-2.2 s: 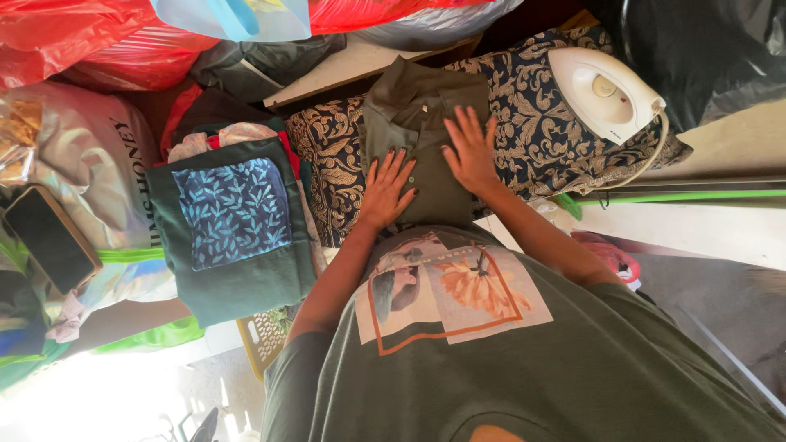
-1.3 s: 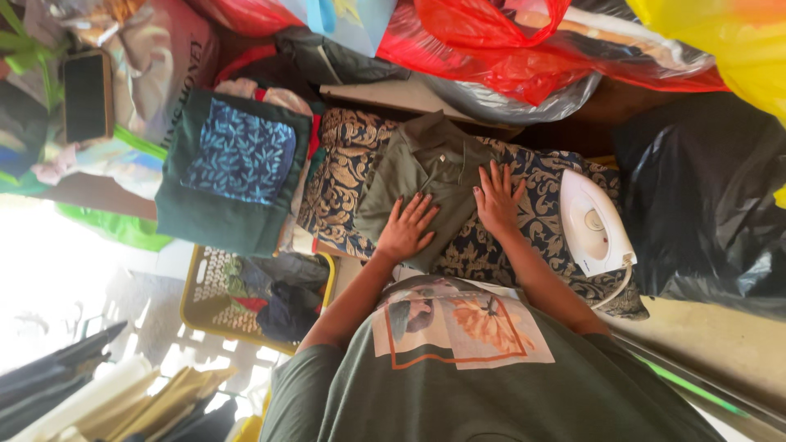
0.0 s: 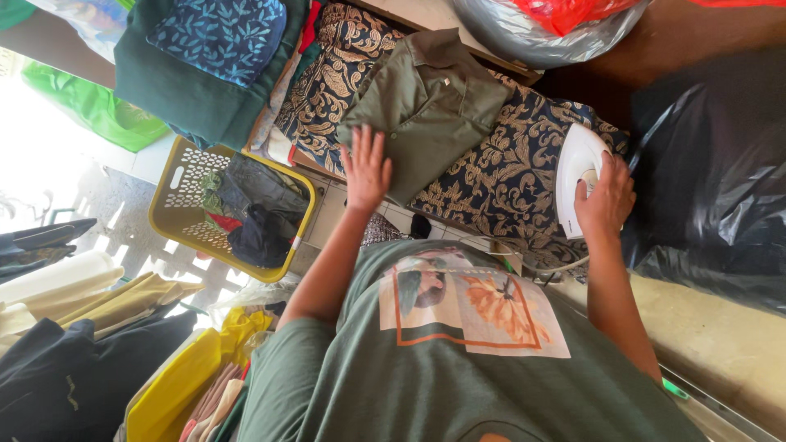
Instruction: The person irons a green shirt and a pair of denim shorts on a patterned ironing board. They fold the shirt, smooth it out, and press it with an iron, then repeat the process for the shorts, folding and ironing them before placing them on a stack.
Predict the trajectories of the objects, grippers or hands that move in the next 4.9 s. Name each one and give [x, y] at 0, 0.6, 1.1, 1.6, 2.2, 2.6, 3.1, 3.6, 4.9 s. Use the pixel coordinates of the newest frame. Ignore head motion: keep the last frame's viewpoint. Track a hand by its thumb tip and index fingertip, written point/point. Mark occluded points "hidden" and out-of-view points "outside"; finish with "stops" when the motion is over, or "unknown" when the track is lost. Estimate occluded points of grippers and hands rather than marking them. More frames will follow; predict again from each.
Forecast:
olive green button shirt: [420, 113] [409, 117] [418, 110] [414, 107] [415, 106] [417, 101] [422, 90] [417, 99] [371, 122]
white electric iron: [586, 182] [443, 123] [381, 77] [367, 59] [362, 60] [370, 70] [376, 108] [459, 108] [452, 189]
left hand: [388, 161]/[377, 133] [338, 119]/[336, 119] [343, 117]/[340, 112] [340, 119]/[335, 112] [335, 118]/[332, 109] [336, 116]/[332, 108] [335, 115]/[333, 107] [333, 118]/[334, 108] [336, 176]/[331, 176]
right hand: [582, 182]/[608, 153] [457, 128]/[458, 95] [392, 77]/[393, 52] [382, 66]/[384, 40] [382, 66]/[384, 43] [394, 79]/[394, 51] [392, 126]/[388, 93] [466, 114]/[470, 88] [399, 186]/[396, 184]

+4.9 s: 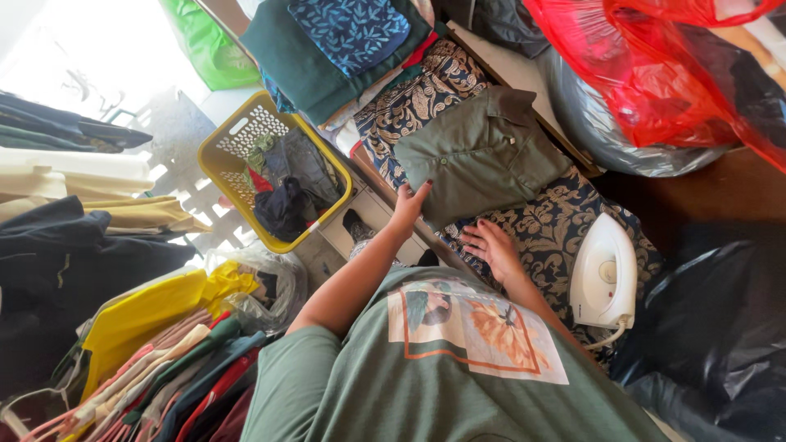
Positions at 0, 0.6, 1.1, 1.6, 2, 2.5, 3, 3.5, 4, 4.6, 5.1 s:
olive green button shirt: [479, 155] [452, 178] [472, 58] [419, 54] [409, 39] [426, 44] [426, 47] [419, 47] [382, 47] stops
left hand: [427, 187]/[419, 183] [405, 201]/[413, 193] [383, 97]/[397, 80] [356, 101]/[340, 75] [383, 57]/[365, 7] [372, 54]/[359, 16] [373, 58]/[362, 18] [372, 75]/[359, 36] [405, 175]/[401, 139] [405, 236]/[389, 212] [377, 259]/[363, 246]
right hand: [484, 226]/[478, 222] [495, 198]/[486, 188] [529, 85]/[523, 53] [462, 88]/[465, 76] [425, 30]/outside [377, 36]/outside [379, 37]/outside [387, 42]/[401, 11] [407, 170]/[409, 139] [424, 187]/[425, 162] [411, 201]/[414, 175]

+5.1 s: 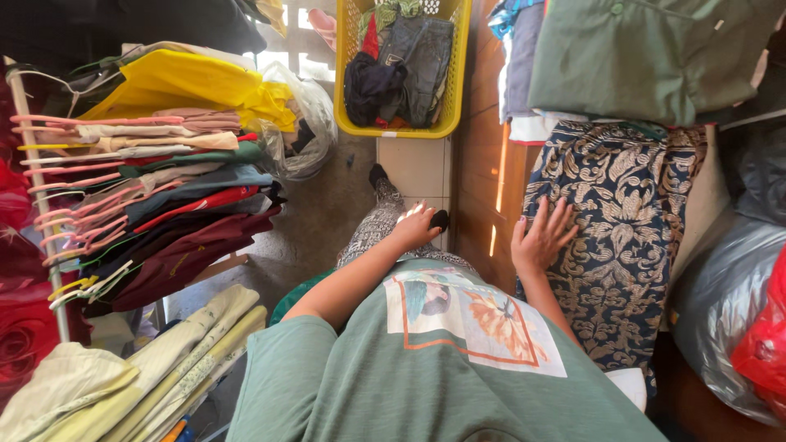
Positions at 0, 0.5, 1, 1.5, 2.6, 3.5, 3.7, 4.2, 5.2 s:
blue denim shorts: [418, 64] [418, 64] [418, 64] [370, 51] [367, 50] [359, 166] [404, 206] [518, 281] [504, 284]
left hand: [438, 230]/[432, 207] [399, 187]/[394, 171] [344, 161]/[341, 154] [335, 122]/[335, 121] [321, 91]/[320, 84] [335, 146]/[344, 140] [367, 198]/[379, 196] [438, 248]/[450, 253] [441, 313]/[461, 313]
right hand: [523, 218]/[546, 197] [439, 172]/[447, 145] [374, 117]/[376, 92] [364, 65]/[367, 51] [359, 55]/[361, 55] [361, 207]/[361, 206] [400, 251]/[400, 248] [504, 407]/[508, 399] [522, 341]/[537, 317]

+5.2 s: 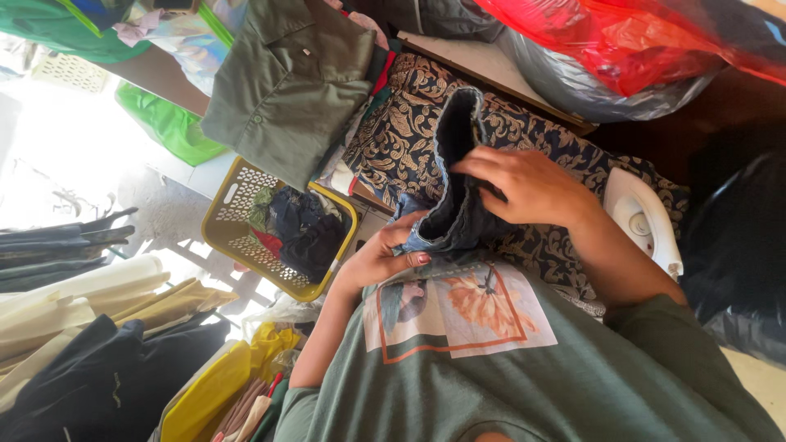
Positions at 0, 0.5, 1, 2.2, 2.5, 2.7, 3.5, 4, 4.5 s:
blue denim shorts: [454, 190] [450, 191] [498, 181] [498, 91] [495, 85] [435, 145] [439, 149] [417, 158] [413, 157]
left hand: [426, 260]/[436, 242] [388, 232]/[398, 141] [385, 154]/[365, 138] [393, 115]/[391, 109] [385, 109]/[382, 74] [350, 160]/[361, 137] [349, 167]/[346, 158] [341, 182]/[322, 166] [335, 187]/[332, 190]
right hand: [483, 196]/[459, 173] [530, 254]/[535, 238] [615, 199]/[650, 178] [585, 70]/[609, 37] [611, 161]/[624, 124] [484, 216]/[464, 195] [526, 85]/[533, 71] [530, 133]/[536, 111] [495, 100]/[501, 101]

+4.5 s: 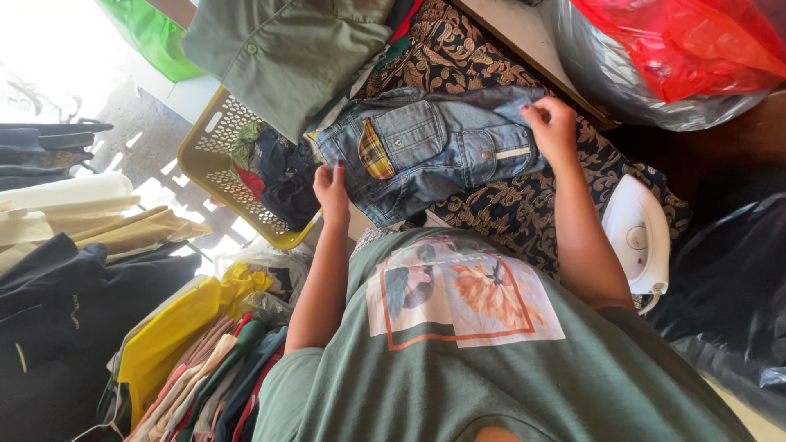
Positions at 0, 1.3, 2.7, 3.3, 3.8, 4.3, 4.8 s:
blue denim shorts: [427, 150] [433, 142] [434, 143] [465, 145] [462, 145] [467, 143] [470, 149]
left hand: [338, 163]/[334, 165] [425, 140]/[401, 106] [361, 180]/[356, 173] [390, 188]/[371, 181] [410, 210]/[390, 163] [412, 201]/[430, 177] [413, 214]/[433, 189]
right hand: [526, 110]/[531, 111] [458, 134]/[473, 100] [523, 137]/[531, 126] [501, 185]/[512, 158] [454, 180]/[445, 169] [478, 180]/[459, 171] [499, 192]/[476, 178]

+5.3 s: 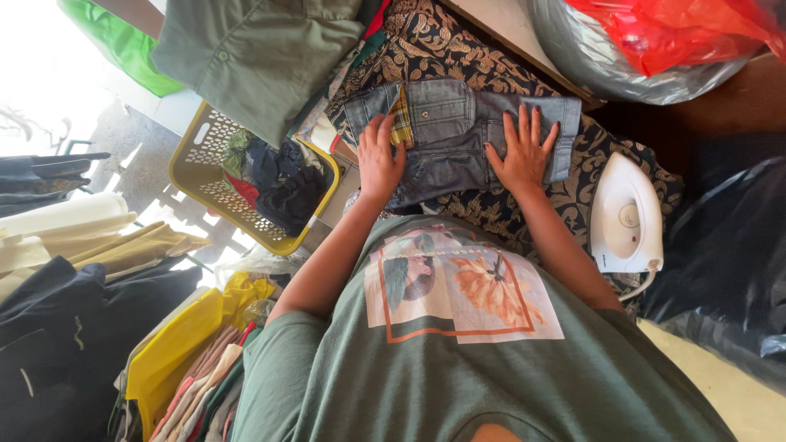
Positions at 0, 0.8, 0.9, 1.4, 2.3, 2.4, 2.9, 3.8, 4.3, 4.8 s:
white electric iron: [626, 216] [626, 216] [626, 216] [626, 216] [627, 214] [629, 210] [551, 164] [500, 162] [439, 157] [478, 186]
blue denim shorts: [459, 139] [458, 141] [457, 142] [458, 139] [459, 134] [460, 135] [434, 148] [444, 153] stops
left hand: [402, 144]/[391, 118] [427, 133]/[421, 101] [430, 133]/[423, 99] [434, 135]/[422, 99] [394, 162]/[382, 132] stops
right hand: [488, 144]/[508, 114] [485, 143]/[504, 115] [484, 143]/[504, 114] [486, 140]/[505, 113] [626, 198]/[654, 179] [631, 193]/[661, 173] [543, 137]/[558, 114] [489, 141]/[496, 113] [421, 144]/[421, 115] [466, 171]/[467, 141]

